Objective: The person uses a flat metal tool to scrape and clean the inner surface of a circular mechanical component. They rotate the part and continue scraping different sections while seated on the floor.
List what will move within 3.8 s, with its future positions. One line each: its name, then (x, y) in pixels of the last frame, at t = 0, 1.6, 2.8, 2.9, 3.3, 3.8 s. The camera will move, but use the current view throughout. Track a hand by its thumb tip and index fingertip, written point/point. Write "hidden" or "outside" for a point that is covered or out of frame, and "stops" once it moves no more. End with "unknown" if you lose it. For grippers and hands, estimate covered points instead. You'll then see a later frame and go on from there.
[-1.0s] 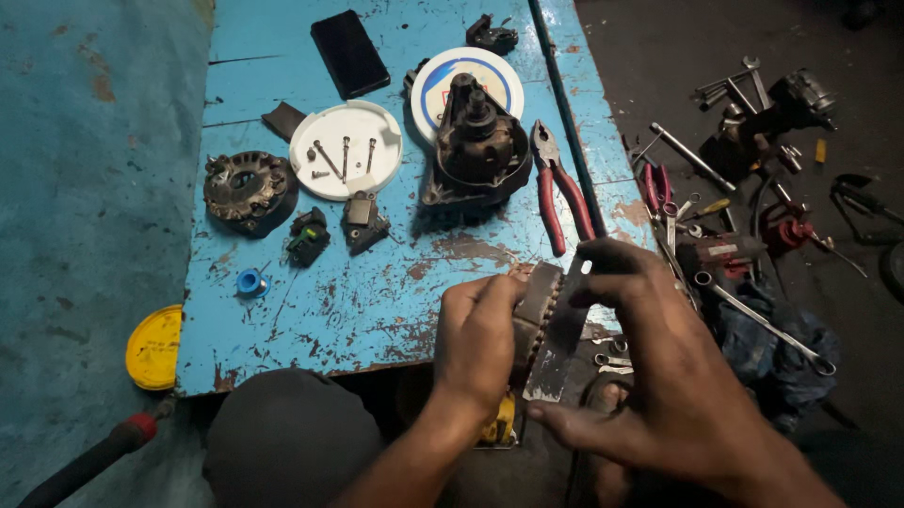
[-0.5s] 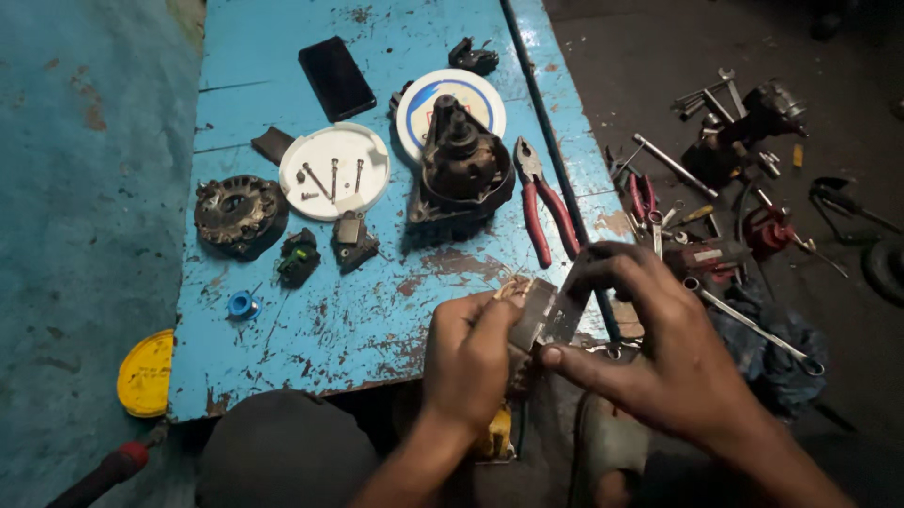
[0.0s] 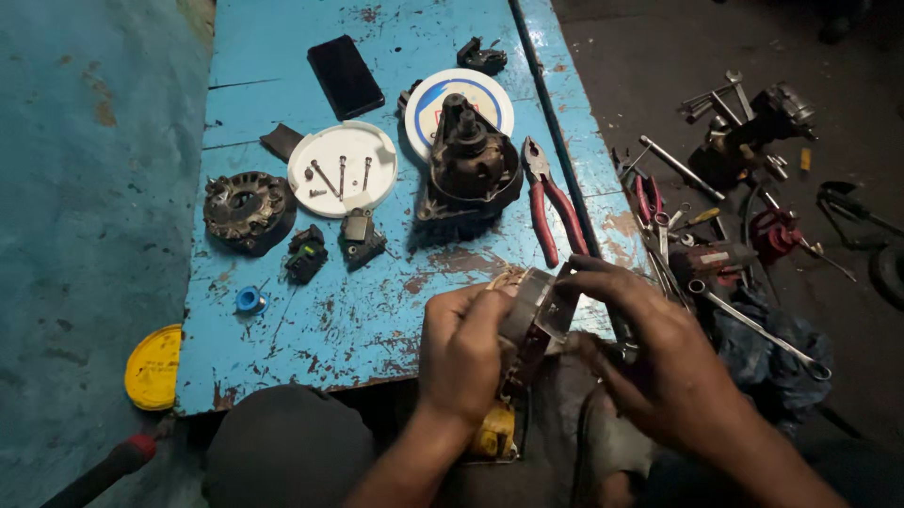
circular metal stator ring with copper windings: (528, 327) (473, 259) (454, 305) (452, 313) (442, 318) (424, 313)
flat metal scraper blade: (559, 306) hidden (546, 214) (544, 208) (513, 205) (507, 241)
left hand: (503, 292)/(531, 320) (443, 233)/(445, 207) (378, 270)/(428, 267) (372, 275)/(424, 277) (354, 279)/(383, 335) (332, 281)/(361, 337)
right hand: (576, 348)/(572, 280) outside/(256, 472) (560, 243)/(564, 208) (563, 239)/(566, 210) (562, 258)/(554, 212) (551, 260)/(550, 231)

